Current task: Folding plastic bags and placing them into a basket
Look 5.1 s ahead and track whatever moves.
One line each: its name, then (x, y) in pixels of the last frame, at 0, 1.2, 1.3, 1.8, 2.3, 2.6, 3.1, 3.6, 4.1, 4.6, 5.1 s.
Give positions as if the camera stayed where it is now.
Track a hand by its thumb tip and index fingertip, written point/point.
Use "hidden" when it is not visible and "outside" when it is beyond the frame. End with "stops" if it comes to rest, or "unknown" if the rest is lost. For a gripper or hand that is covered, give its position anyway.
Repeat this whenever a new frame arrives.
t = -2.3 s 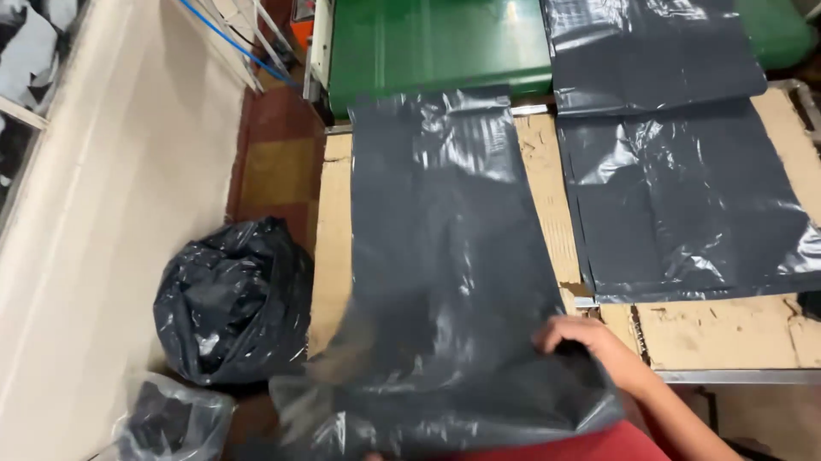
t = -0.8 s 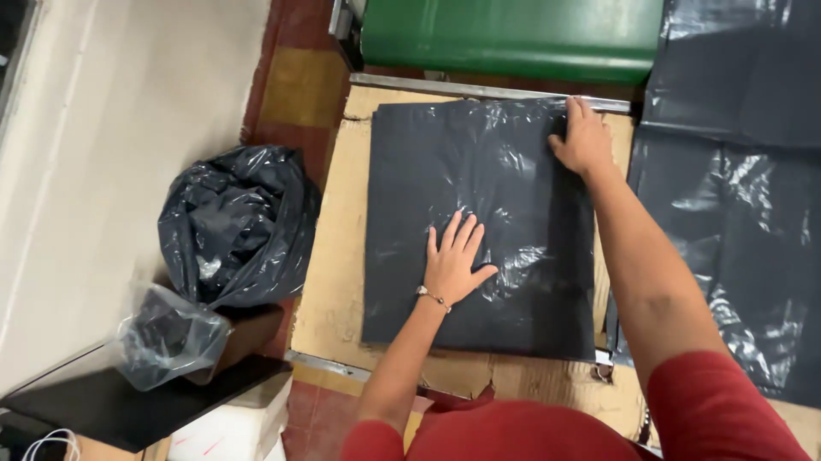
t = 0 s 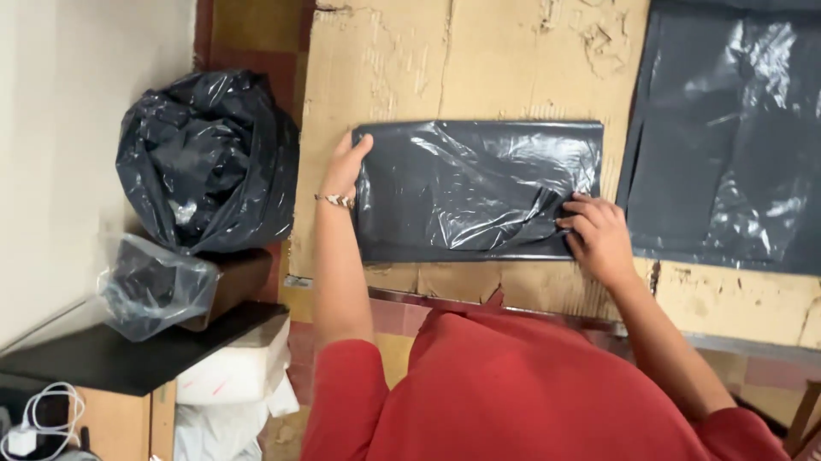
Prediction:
black plastic bag: (477, 191) (479, 196) (475, 203) (481, 208) (451, 224) stops
black plastic bag: (729, 128) (729, 128) (729, 128) (729, 128) (729, 128) (714, 41) (718, 36) (776, 4) (737, 292) (692, 140) (654, 147)
left hand: (369, 134)/(361, 124) (410, 267)/(405, 262) (424, 297)/(415, 290) (414, 194)/(412, 188) (505, 206)/(497, 181) (668, 275)/(686, 220) (667, 268)/(678, 211) (656, 241)/(681, 211) outside (646, 20)/(688, 33) (620, 97)/(590, 109)
right hand: (564, 231)/(562, 225) (435, 289)/(434, 252) (438, 298)/(436, 265) (530, 259)/(522, 254) (808, 193)/outside (817, 172)/outside outside outside outside outside outside

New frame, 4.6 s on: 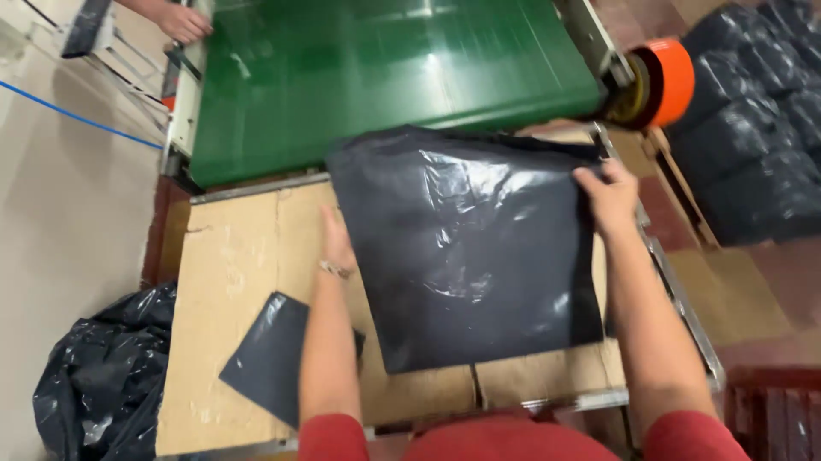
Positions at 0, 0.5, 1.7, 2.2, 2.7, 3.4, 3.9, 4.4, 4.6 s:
black plastic bag: (475, 250) (477, 233) (470, 294) (476, 292) (488, 318) (525, 317) (517, 323) (274, 371) (280, 369)
left hand: (329, 202)/(373, 200) (397, 237)/(383, 249) (392, 269)/(364, 258) (451, 301)/(428, 266) (491, 401)/(487, 396) (481, 286)/(464, 284) (459, 331)/(452, 320) (258, 336)/(247, 321) (268, 333)/(248, 317)
right hand: (574, 166)/(582, 168) (535, 178)/(547, 178) (581, 322)/(562, 304) (500, 280)/(511, 247) (476, 399)/(473, 380) (569, 384)/(564, 380) (551, 308)/(553, 293) (337, 378)/(339, 375) (345, 371)/(359, 360)

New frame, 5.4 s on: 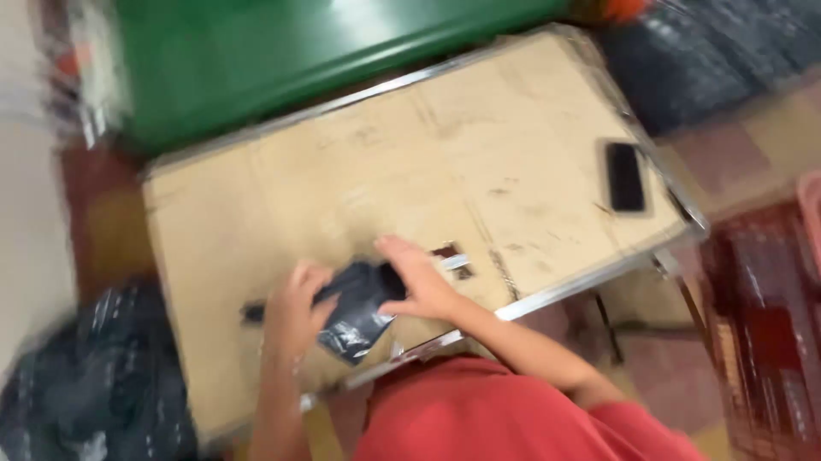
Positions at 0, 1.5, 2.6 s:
black plastic bag: (353, 307) (768, 286) hidden
left hand: (339, 299)/(335, 277) (612, 259)/(605, 256) (482, 282)/(479, 278)
right hand: (381, 320)/(378, 244) (783, 313)/(784, 315) unknown

